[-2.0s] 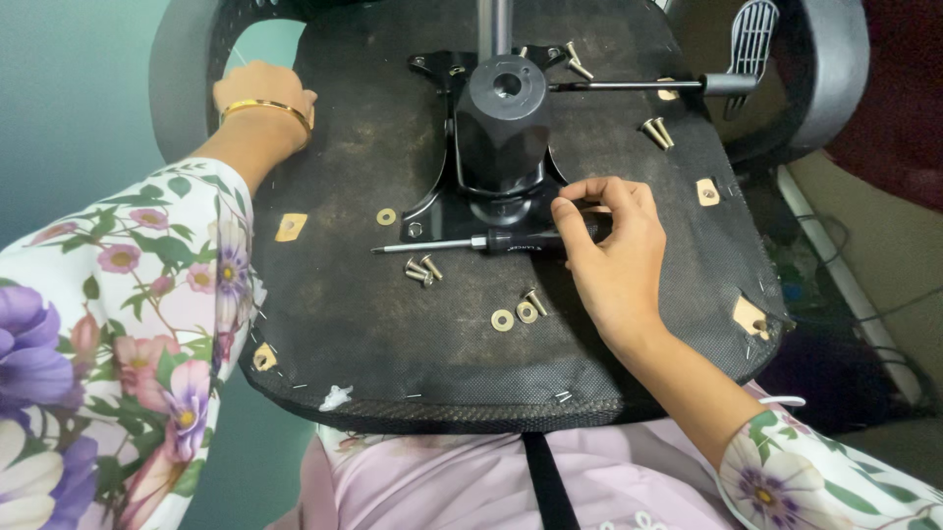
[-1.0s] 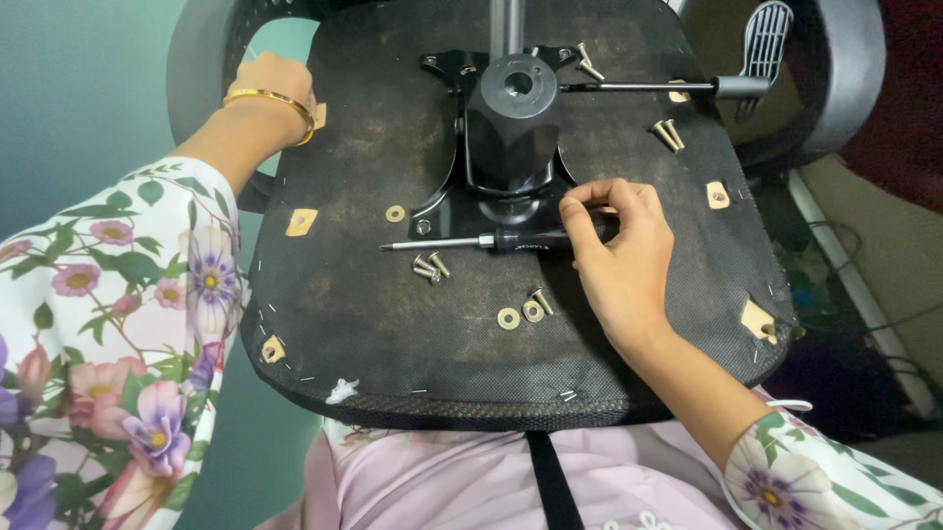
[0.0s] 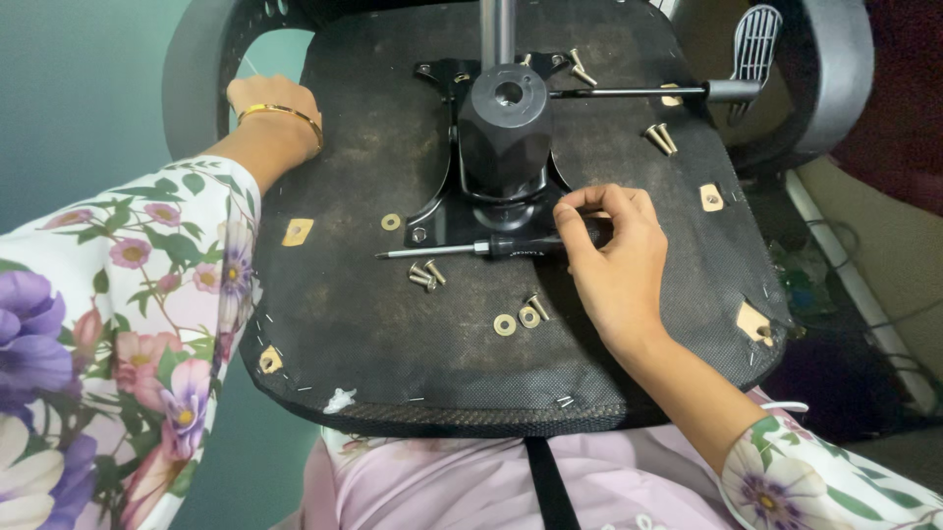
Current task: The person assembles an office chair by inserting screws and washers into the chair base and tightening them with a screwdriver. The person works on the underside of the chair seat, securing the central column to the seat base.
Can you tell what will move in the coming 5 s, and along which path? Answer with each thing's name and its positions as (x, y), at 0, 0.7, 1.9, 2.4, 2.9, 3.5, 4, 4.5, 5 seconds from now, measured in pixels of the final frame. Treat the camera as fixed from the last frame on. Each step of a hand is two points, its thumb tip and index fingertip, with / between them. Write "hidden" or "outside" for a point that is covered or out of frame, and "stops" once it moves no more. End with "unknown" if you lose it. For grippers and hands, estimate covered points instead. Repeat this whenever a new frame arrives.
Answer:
left hand: (308, 116)/(287, 122) (302, 130)/(300, 115) (316, 134)/(300, 118) (308, 118)/(288, 109) (303, 118)/(291, 109) (315, 122)/(291, 119) (317, 118)/(289, 118) (308, 121)/(283, 117) (305, 123)/(292, 116)

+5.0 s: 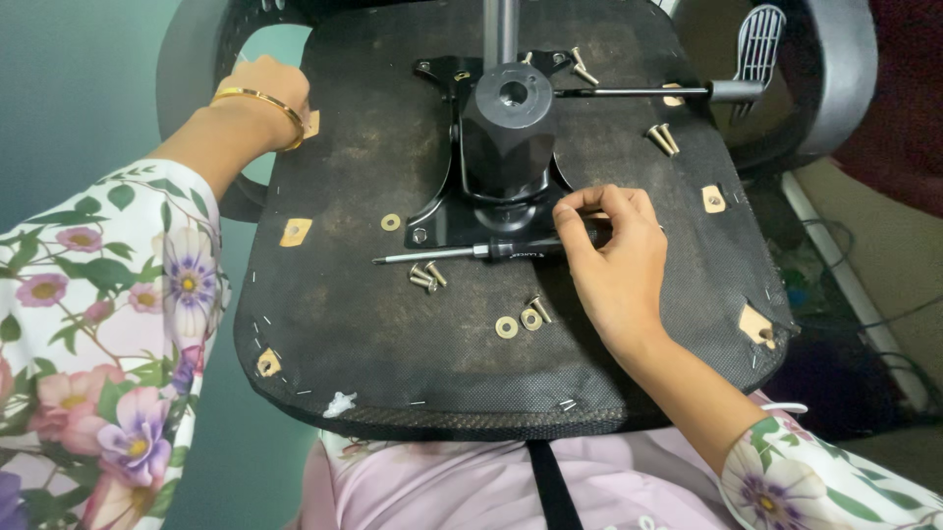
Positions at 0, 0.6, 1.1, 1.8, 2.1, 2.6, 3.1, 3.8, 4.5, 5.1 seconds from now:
black-handled screwdriver: (500, 249) (499, 250) (498, 249) (495, 248) (497, 249) (495, 251) (494, 250) (505, 247) (509, 247) (582, 219)
long silver screw: hidden hidden hidden hidden (293, 111) (288, 112) (292, 99) (342, 157) (409, 236) (431, 235)
brass washer: (390, 222) (390, 222) (390, 222) (390, 222) (390, 222) (390, 222) (390, 222) (390, 222) (390, 222) (415, 241)
left hand: (298, 119)/(284, 112) (298, 99)/(270, 111) (299, 118)/(287, 118) (301, 110)/(269, 102) (315, 119)/(285, 115) (307, 118)/(292, 119) (316, 95)/(298, 108) (429, 170)/(421, 158) (342, 98)/(314, 89) (443, 267)/(419, 212)
right hand: (561, 211)/(566, 213) (561, 210)/(566, 209) (561, 209)/(567, 210) (559, 210)/(565, 209) (558, 210)/(564, 211) (557, 211)/(563, 211) (559, 211)/(562, 212) (564, 210)/(571, 217) (569, 208)/(575, 217) (673, 174)/(675, 219)

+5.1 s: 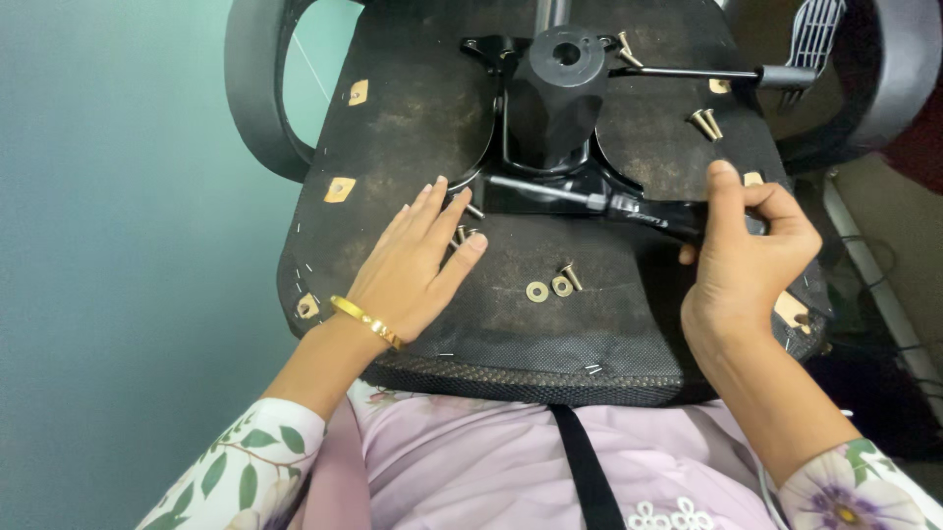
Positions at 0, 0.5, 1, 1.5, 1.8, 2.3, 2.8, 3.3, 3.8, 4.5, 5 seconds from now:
black-handled screwdriver: (622, 206) (611, 214) (588, 213) (519, 224) (517, 226) (509, 202) (466, 205) (349, 176) (354, 188) stops
long silver screw: (471, 211) (533, 245) (568, 250) (550, 241) (539, 235) stops
brass washer: (449, 217) (473, 235) hidden hidden hidden (498, 249) stops
short silver screw: hidden hidden hidden hidden (683, 213) (677, 233) (636, 253) (580, 280) stops
left hand: (479, 245)/(457, 190) (554, 335)/(512, 237) (568, 339)/(540, 231) (536, 246)/(517, 194) (528, 242)/(517, 212) (513, 220)/(498, 195) (472, 221)/(478, 185) (329, 161)/(334, 161) (361, 172)/(354, 186) stops
right hand: (720, 164)/(718, 210) (683, 174)/(684, 206) (648, 184)/(664, 212) (555, 234)/(575, 217) (678, 121)/(676, 110) (685, 177)/(674, 148) (556, 300)/(560, 236) (641, 89)/(638, 74) (554, 54)/(537, 29) (553, 77)/(529, 46) (549, 73)/(512, 49)

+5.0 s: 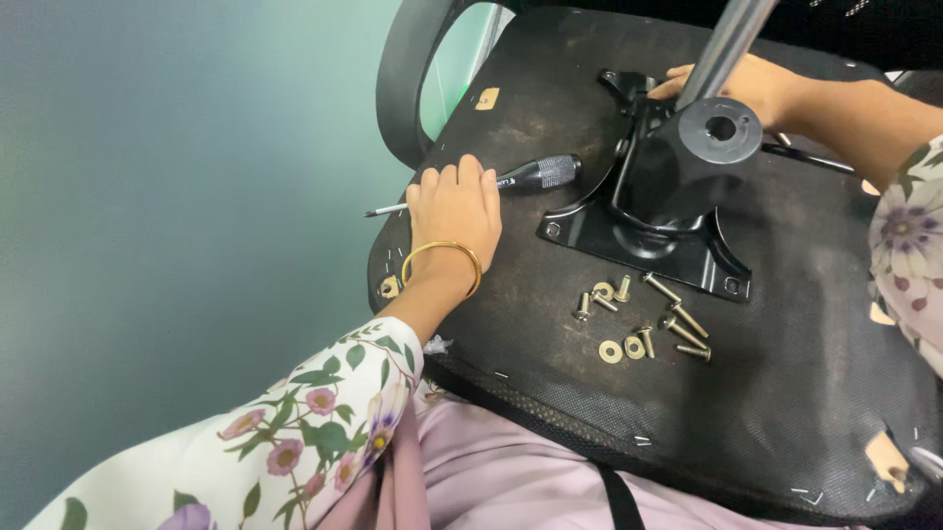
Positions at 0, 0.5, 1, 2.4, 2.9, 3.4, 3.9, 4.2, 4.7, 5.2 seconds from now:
bunch of silver screws and a washer: hidden hidden hidden (745, 174) (763, 224) (751, 261) (662, 322) (667, 319) (669, 345) (669, 345)
left hand: (492, 176)/(477, 185) (485, 174)/(471, 185) (485, 173)/(471, 185) (483, 170)/(467, 181) (494, 177)/(478, 169) (500, 188)/(485, 166) (546, 218)/(534, 177) (563, 251)/(548, 194) (557, 230)/(542, 193) (553, 229)/(540, 194)
right hand: (690, 126)/(657, 93) (765, 123)/(741, 101) (773, 139)/(725, 102) (723, 189)/(754, 143) (743, 226)/(747, 217) (744, 269)/(750, 244) (672, 334)/(680, 318) (659, 314)/(667, 284) (727, 282)/(743, 240) (730, 289)/(740, 246)

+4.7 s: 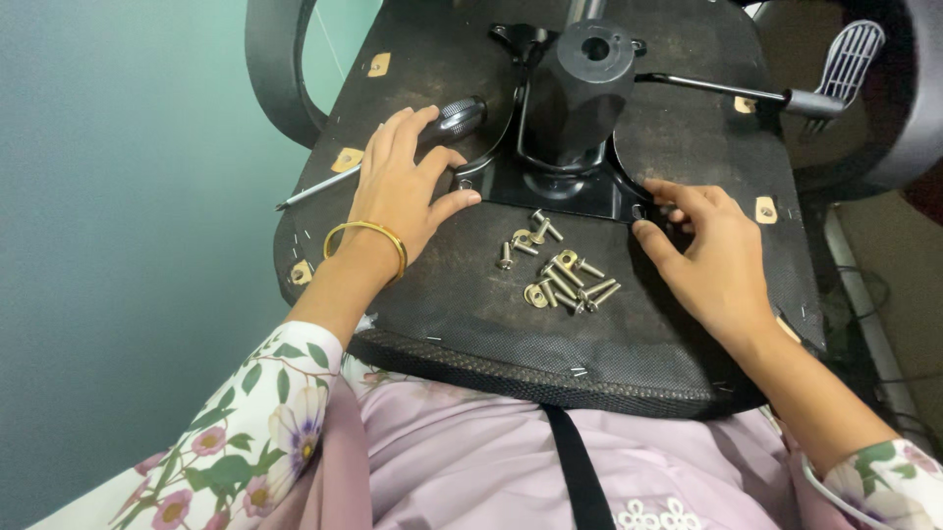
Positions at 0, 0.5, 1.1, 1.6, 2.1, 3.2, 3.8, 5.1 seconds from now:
right hand: (643, 229)/(653, 187) (646, 236)/(651, 193) (644, 236)/(649, 190) (644, 238)/(647, 192) (641, 233)/(645, 189) (640, 229)/(643, 185) (646, 231)/(665, 169) (657, 234)/(643, 183)

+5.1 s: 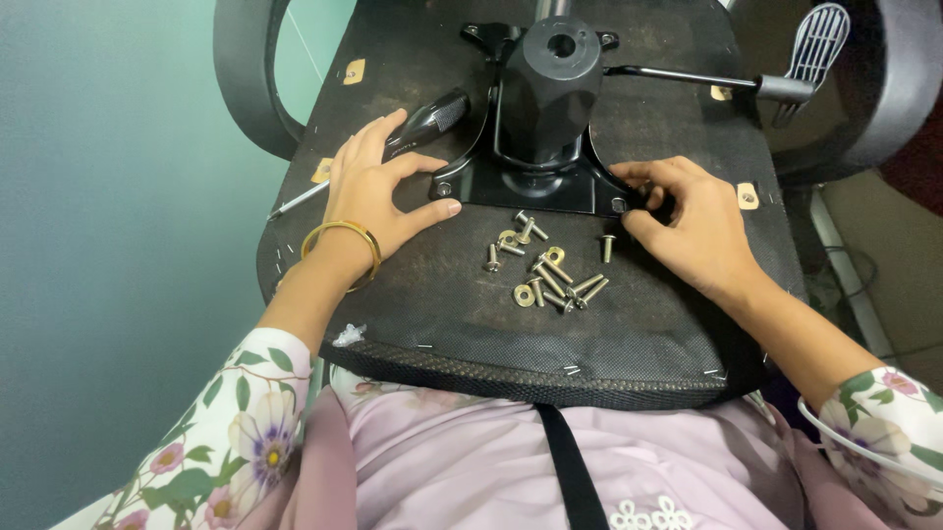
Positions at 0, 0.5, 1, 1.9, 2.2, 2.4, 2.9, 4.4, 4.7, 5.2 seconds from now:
black-handled screwdriver: (373, 156) (378, 159) (371, 173) (450, 194) (515, 157) (536, 162) (534, 169) (536, 98) (514, 93) (446, 76)
short silver screw: (526, 233) (526, 233) (526, 233) (526, 233) (526, 233) (498, 215) (436, 176) (445, 180) (447, 181) (446, 189)
left hand: (455, 214)/(439, 170) (455, 213)/(438, 174) (445, 207)/(425, 171) (487, 210)/(488, 183) (523, 187)/(521, 169) (528, 226)/(514, 195) (440, 179)/(446, 162) (443, 186)/(438, 152) (444, 187)/(445, 164) (458, 207)/(457, 172)
right hand: (637, 220)/(619, 170) (643, 222)/(623, 173) (633, 214)/(624, 156) (558, 255)/(580, 154) (586, 209)/(600, 158) (595, 202)/(609, 153) (591, 206)/(603, 157) (615, 40)/outside (552, 22)/outside outside

